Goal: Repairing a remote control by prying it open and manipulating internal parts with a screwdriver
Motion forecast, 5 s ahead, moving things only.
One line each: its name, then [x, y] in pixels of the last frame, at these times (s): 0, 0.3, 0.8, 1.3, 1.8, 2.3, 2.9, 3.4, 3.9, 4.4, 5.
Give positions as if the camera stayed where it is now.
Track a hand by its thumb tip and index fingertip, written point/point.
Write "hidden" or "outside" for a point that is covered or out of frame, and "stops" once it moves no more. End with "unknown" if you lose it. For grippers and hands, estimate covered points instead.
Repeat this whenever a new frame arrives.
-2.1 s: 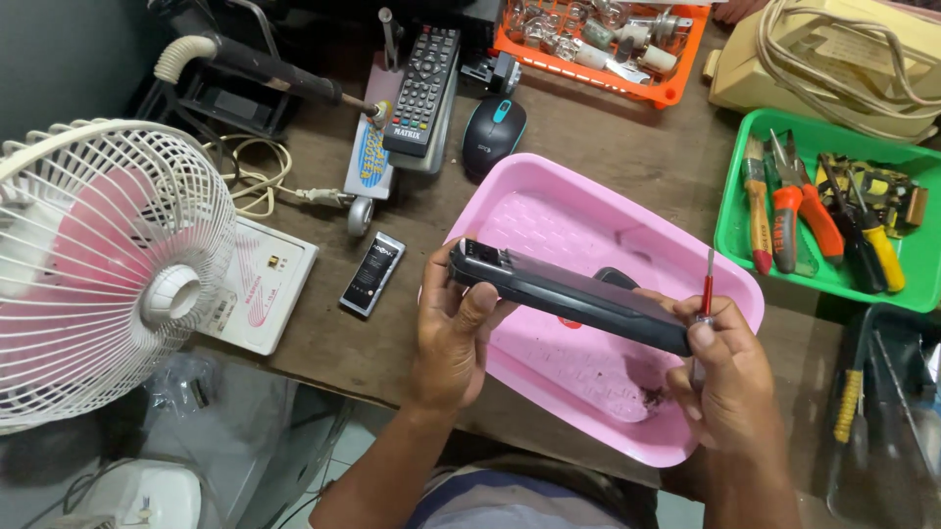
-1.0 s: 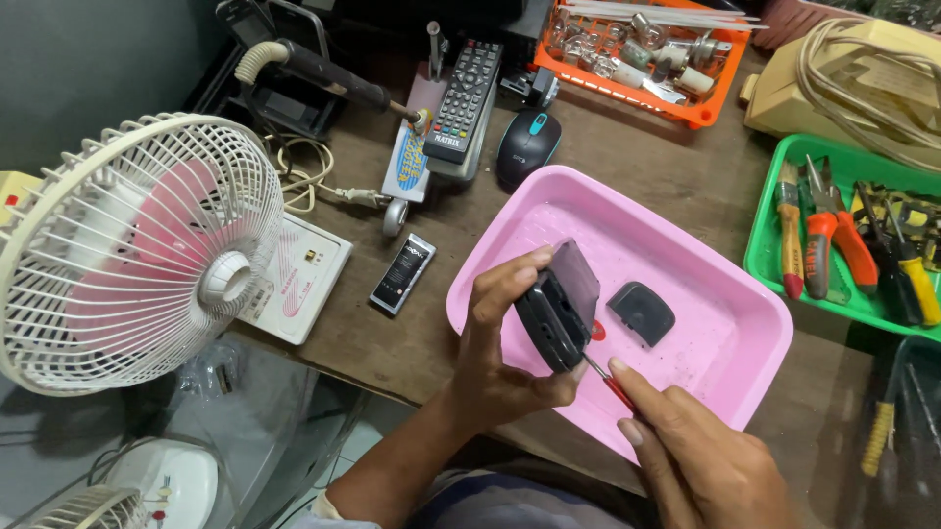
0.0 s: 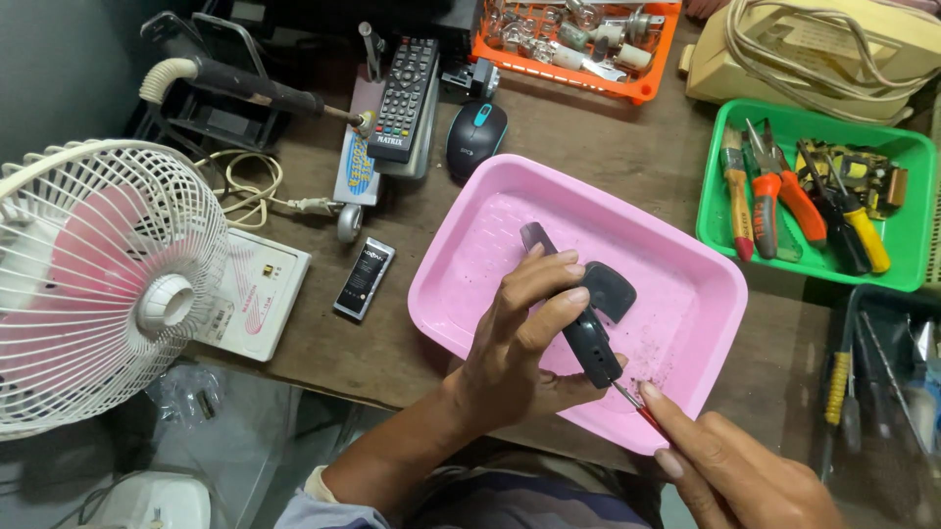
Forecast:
black remote control: [576, 312] [583, 314] [590, 298] [594, 300] [591, 302] [570, 291] [563, 318] [563, 343] [558, 348] [532, 355] [530, 367]
small red screwdriver: [648, 416] [657, 417] [669, 411] [671, 410] [697, 408] [676, 291] [641, 270] [623, 293] [630, 308] [637, 323] [594, 332]
left hand: [620, 358]/[581, 302] [631, 365]/[599, 308] [642, 367]/[620, 310] [647, 356]/[625, 315] [606, 341]/[593, 267] [579, 300]/[626, 202] [550, 264]/[629, 246] [560, 286]/[623, 276] [556, 281]/[615, 276] [494, 270]/[579, 271] [482, 273]/[557, 271]
right hand: [667, 453]/[647, 388] [674, 470]/[652, 393] [671, 453]/[662, 386] [676, 455]/[667, 386] [713, 443]/[687, 382] [716, 339]/[693, 278] [706, 322]/[647, 255] [708, 349]/[631, 277] [691, 331]/[606, 265] [641, 356]/[629, 309] [598, 357]/[586, 321]

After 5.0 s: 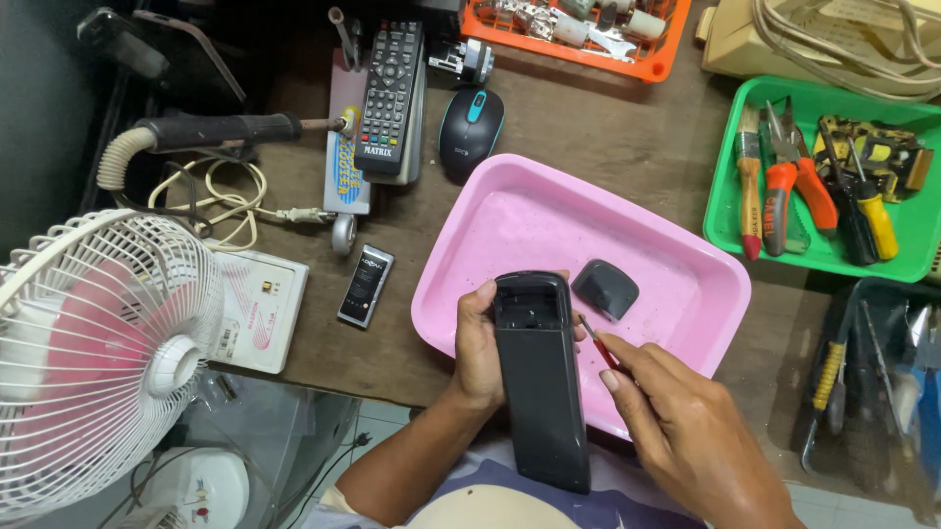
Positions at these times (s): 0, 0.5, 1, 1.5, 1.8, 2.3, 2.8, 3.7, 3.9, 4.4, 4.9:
black remote control: [541, 379] [545, 388] [549, 380] [554, 377] [554, 370] [554, 366] [566, 360] [579, 349] [569, 320] [546, 300] [541, 292]
small red screwdriver: [604, 353] [602, 371] [606, 368] [612, 363] [614, 358] [607, 350] [638, 354] [649, 345] [616, 377] [589, 347] [579, 323]
left hand: [490, 286]/[565, 278] [505, 280]/[562, 299] [503, 286]/[542, 293] [510, 304]/[539, 306] [517, 304]/[573, 290] [524, 309]/[572, 291] [542, 311]/[591, 271] [581, 360]/[563, 282] [587, 349]/[556, 288] [580, 336]/[519, 261] [575, 323]/[515, 258]
right hand: [608, 380]/[597, 338] [609, 399]/[595, 363] [615, 396]/[599, 362] [617, 386]/[602, 354] [618, 383]/[604, 340] [610, 377]/[595, 335] [620, 376]/[625, 341] [656, 367]/[641, 335] [629, 410]/[612, 358] [606, 388]/[592, 329] [632, 385]/[591, 317]

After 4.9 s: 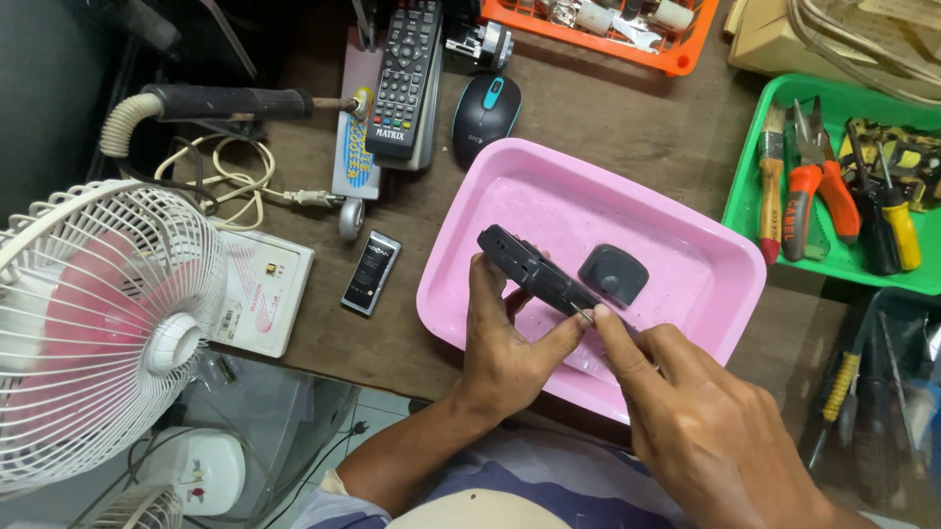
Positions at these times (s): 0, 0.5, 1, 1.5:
small red screwdriver: [588, 319] [590, 318] [602, 331] [611, 338]
left hand: [584, 319]/[525, 250] [588, 321]/[529, 247] [601, 334]/[547, 251] [590, 327]/[541, 237]
right hand: [639, 384]/[601, 313] [637, 385]/[602, 314] [640, 378]/[600, 322] [618, 368]/[597, 321]

